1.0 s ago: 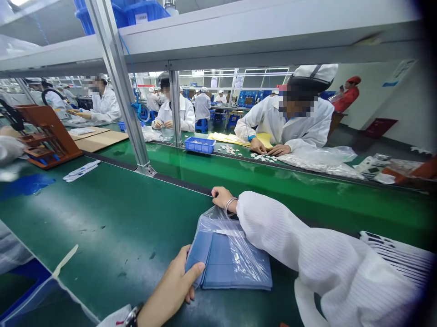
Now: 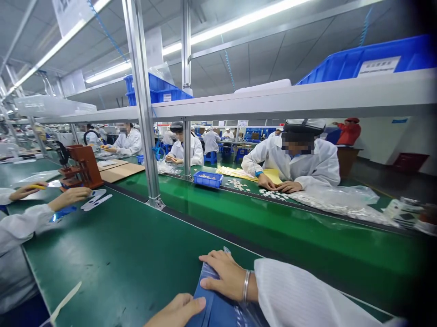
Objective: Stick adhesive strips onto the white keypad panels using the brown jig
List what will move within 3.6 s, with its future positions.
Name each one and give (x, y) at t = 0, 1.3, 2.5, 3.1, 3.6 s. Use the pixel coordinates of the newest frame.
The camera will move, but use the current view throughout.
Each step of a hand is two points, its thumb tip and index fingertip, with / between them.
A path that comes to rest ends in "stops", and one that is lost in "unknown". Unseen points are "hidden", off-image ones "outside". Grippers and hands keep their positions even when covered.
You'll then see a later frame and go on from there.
plastic-wrapped pack of blue strips: (231, 307) (244, 321) (244, 296) (246, 295) (241, 294)
stack of blue-and-white adhesive strips: hidden (203, 302) (198, 290) (194, 295) (187, 296)
right hand: (201, 284)/(198, 257) (204, 250)/(205, 248) outside/(203, 325) outside outside

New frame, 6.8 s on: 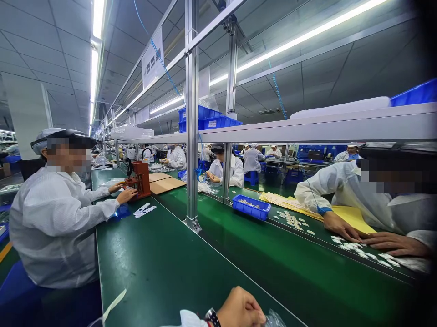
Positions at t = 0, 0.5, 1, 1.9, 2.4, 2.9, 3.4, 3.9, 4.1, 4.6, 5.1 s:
plastic-wrapped pack of blue strips: (274, 321) (275, 322) outside outside outside (198, 303) stops
stack of blue-and-white adhesive strips: hidden hidden (322, 314) outside outside outside outside outside outside outside outside
left hand: (266, 318)/(263, 323) (268, 311)/(266, 318) (262, 302)/(263, 309) outside (213, 281)/(209, 287) outside/(226, 281) outside outside outside outside outside

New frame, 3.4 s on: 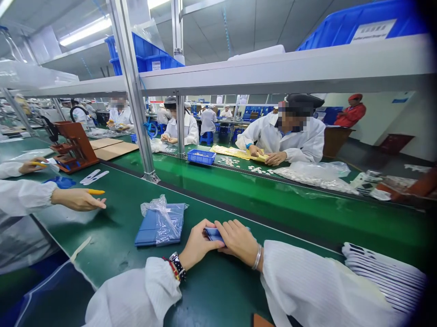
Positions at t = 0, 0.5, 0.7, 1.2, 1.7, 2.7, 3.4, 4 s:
stack of blue-and-white adhesive strips: (214, 235) (223, 239) (222, 241) (225, 244) (231, 244) (229, 219) (222, 243) (222, 243)
wad of white backing paper: hidden hidden hidden hidden (342, 279) (346, 300) (347, 307) (419, 273)
left hand: (227, 246)/(216, 233) (218, 248)/(221, 236) (213, 248)/(218, 226) (209, 248)/(219, 230) (221, 253)/(234, 237) (245, 233)/(230, 212) (329, 315)/(291, 265) (309, 278)/(296, 255)
right hand: (220, 241)/(216, 226) (236, 255)/(224, 228) (239, 261)/(227, 237) (244, 263)/(231, 231) (286, 289)/(274, 288) (358, 290)/(332, 268) (340, 303)/(323, 278) (403, 261)/(401, 246)

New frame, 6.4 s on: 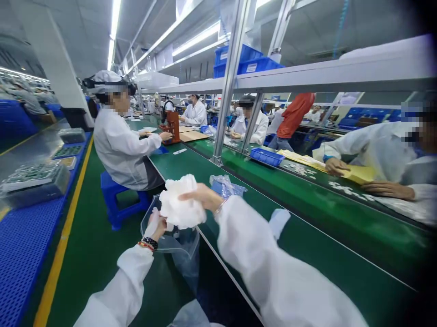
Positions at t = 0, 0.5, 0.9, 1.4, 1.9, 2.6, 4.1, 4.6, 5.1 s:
plastic-wrapped pack of blue strips: (227, 188) (227, 188) (227, 188) (224, 190) (216, 185) (225, 187) stops
stack of blue-and-white adhesive strips: (278, 223) (278, 223) (278, 223) (278, 223) (278, 223) (278, 223) (284, 221) (305, 243) (309, 243)

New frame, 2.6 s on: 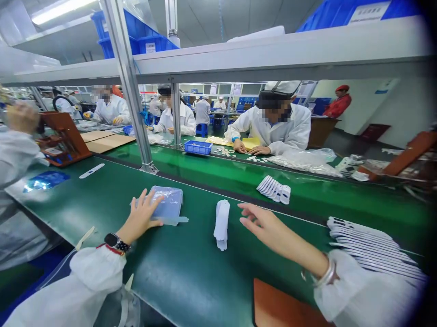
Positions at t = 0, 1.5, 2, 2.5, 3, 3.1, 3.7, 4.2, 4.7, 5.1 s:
stack of blue-and-white adhesive strips: (221, 223) (228, 218) (249, 233) (252, 231) (255, 229) (256, 228) (258, 228) (267, 263) (261, 261) (265, 263)
left hand: (161, 222)/(164, 199) (233, 213)/(229, 215) (236, 239)/(237, 209) (236, 235)/(240, 216) (240, 235)/(240, 210) (240, 235)/(240, 211) (244, 227)/(245, 211) (245, 260)/(255, 252) (246, 266)/(251, 251) (256, 274)/(251, 249)
right hand: (240, 220)/(234, 209) (233, 244)/(235, 212) (264, 242)/(253, 223) (266, 244)/(264, 230) (269, 242)/(267, 235) (271, 240)/(270, 235) (271, 237)/(271, 232) (283, 276)/(278, 264) stops

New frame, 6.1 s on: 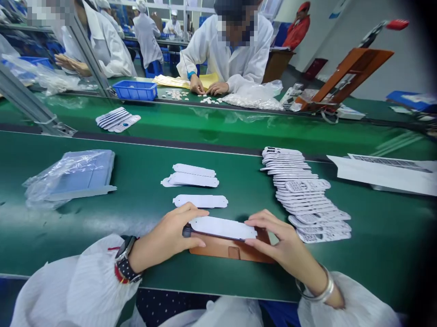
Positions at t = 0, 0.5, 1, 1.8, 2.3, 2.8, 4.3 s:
stack of blue-and-white adhesive strips: (223, 228) (220, 236) (226, 239) (233, 240) (231, 239) stops
thin bunch of white adhesive strips: hidden hidden (236, 252) (195, 185) (194, 180) stops
left hand: (203, 241)/(210, 218) (198, 241)/(205, 229) (201, 244)/(207, 230) (181, 194)/(175, 183) (189, 203)/(188, 194) (188, 204)/(190, 196) (182, 207)/(184, 196)
right hand: (247, 240)/(244, 229) (245, 246)/(241, 234) (251, 249)/(247, 236) (258, 250)/(254, 238) (254, 246)/(249, 236) (261, 248)/(252, 236) (225, 208)/(221, 192)

